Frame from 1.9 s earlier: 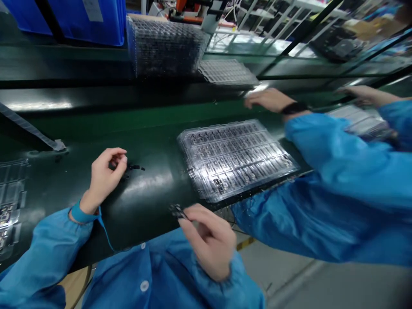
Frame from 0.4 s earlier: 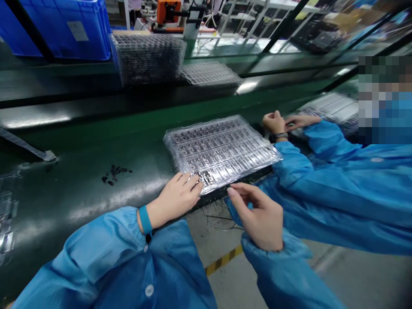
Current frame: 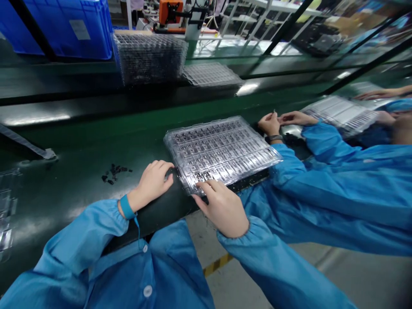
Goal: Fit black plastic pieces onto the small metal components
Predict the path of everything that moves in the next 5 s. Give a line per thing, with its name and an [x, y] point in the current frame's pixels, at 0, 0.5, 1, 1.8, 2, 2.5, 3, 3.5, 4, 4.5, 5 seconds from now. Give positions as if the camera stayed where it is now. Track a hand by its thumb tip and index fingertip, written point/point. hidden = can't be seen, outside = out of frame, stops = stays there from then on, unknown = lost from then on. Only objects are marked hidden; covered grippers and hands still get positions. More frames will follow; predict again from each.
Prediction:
clear plastic compartment tray: [223, 151] [221, 150] [220, 147] [217, 146] [218, 145] [217, 144] [217, 144] [216, 146] [215, 150] stops
small metal component: hidden hidden hidden hidden hidden hidden hidden hidden [167, 146] [147, 163] [141, 168]
left hand: [170, 174]/[173, 168] [174, 162]/[176, 153] [183, 156]/[182, 148] [184, 156]/[184, 148] [183, 154]/[186, 149] [183, 156]/[187, 153] [181, 152]/[184, 152] [173, 152]/[177, 152] [161, 150]/[166, 148] [143, 162]/[148, 161] [134, 187]/[138, 186]
right hand: [198, 193]/[196, 186] [203, 189]/[202, 180] [207, 186]/[207, 177] [206, 184]/[206, 176] [206, 183]/[207, 175] [206, 181]/[207, 174] [207, 182]/[208, 174] [207, 182]/[207, 176] [200, 187]/[198, 180] [196, 189]/[196, 182] [184, 201]/[185, 190]

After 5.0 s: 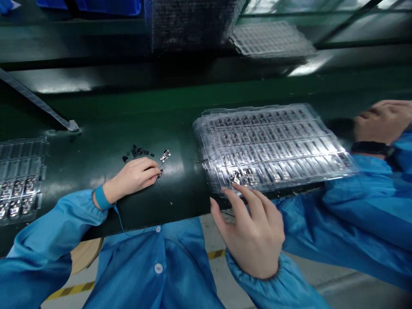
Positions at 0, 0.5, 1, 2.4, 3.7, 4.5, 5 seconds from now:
small metal component: [160, 173] [165, 169] [173, 167] [173, 168] [176, 171] [168, 167] [175, 166]
left hand: [156, 175]/[160, 174] [159, 176]/[163, 175] [159, 178]/[168, 168] [169, 171]/[171, 169] [173, 172]/[176, 169] [171, 165]/[167, 161] [175, 165]/[171, 160]
right hand: [215, 203]/[221, 192] [169, 171]/[166, 172] [176, 168]/[176, 169] [175, 171]/[177, 167] [174, 172]/[180, 167] [237, 191]/[237, 185] [228, 192]/[234, 184]

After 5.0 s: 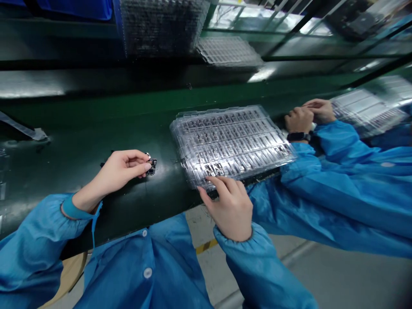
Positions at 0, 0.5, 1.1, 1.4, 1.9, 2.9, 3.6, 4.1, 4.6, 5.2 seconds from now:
small metal component: [151, 167] [172, 160] [190, 143] stops
small metal component: [148, 156] [148, 156] [148, 156] [148, 156] [148, 156] [146, 157] [149, 159] [151, 165] [153, 165] [172, 137]
left hand: [153, 166]/[150, 162] [173, 162]/[172, 159] [190, 140]/[188, 145] [192, 136]/[187, 140] [187, 149]/[191, 146] [147, 160]/[146, 158] [152, 154]/[154, 152] [159, 159]/[158, 157] [159, 161]/[160, 157] [176, 133]/[176, 130]
right hand: [203, 186]/[207, 178] [206, 183]/[208, 175] [216, 180]/[220, 171] [218, 179]/[221, 170] [217, 179]/[220, 170] [212, 181]/[215, 171] [211, 180]/[215, 172] [210, 181]/[214, 172] [210, 181]/[214, 173] [215, 179]/[219, 171]

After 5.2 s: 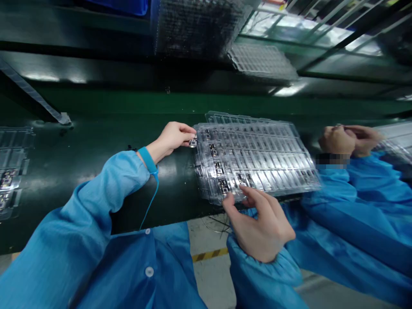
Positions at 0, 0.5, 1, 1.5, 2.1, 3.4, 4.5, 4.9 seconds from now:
small metal component: [193, 141] [212, 133] [210, 133] [209, 131] hidden hidden hidden hidden
small metal component: hidden hidden hidden hidden hidden [92, 105] [110, 124] [137, 131]
left hand: [197, 137]/[197, 135] [211, 126]/[210, 125] [203, 138]/[210, 139] [171, 126]/[180, 126] [126, 123]/[132, 120] [97, 99]/[104, 109] [111, 129]/[120, 130] [140, 137]/[140, 137]
right hand: [233, 193]/[241, 186] [236, 194]/[246, 186] [238, 194]/[245, 186] [227, 197]/[230, 188] [203, 217]/[204, 212] [99, 114]/[103, 118] [145, 136]/[146, 132] [146, 134]/[147, 130]

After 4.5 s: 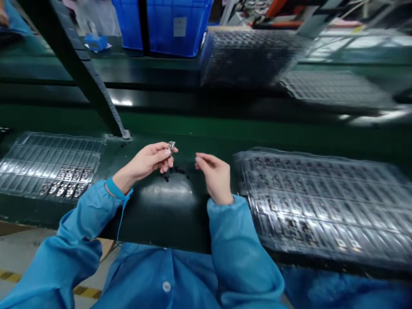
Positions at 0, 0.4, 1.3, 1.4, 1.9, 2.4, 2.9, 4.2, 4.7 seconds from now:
small metal component: [171, 146] [186, 153] [191, 158] stops
left hand: [174, 151]/[176, 151] [188, 158]/[187, 158] [188, 163]/[187, 163] [188, 164]/[188, 163] [189, 164]/[189, 163] [188, 164]/[187, 163] [188, 164]/[186, 164] [194, 164]/[190, 165] [193, 163]/[189, 163]

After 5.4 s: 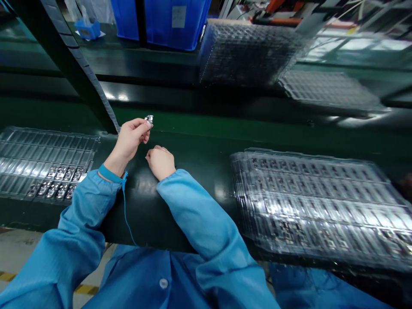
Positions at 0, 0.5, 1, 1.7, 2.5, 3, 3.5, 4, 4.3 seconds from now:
small metal component: [149, 119] [151, 120] [161, 127] [178, 145] [184, 157] [188, 158] stops
left hand: [153, 125]/[151, 127] [154, 126]/[153, 128] [165, 131]/[162, 135] [180, 148]/[177, 151] [180, 160]/[181, 160] [183, 163]/[181, 163] [183, 163]/[182, 164] [188, 165]/[189, 164] [186, 165]/[187, 164]
right hand: [147, 157]/[148, 158] [151, 159]/[145, 157] [186, 149]/[188, 146] [193, 156]/[195, 150] [189, 160]/[193, 153] stops

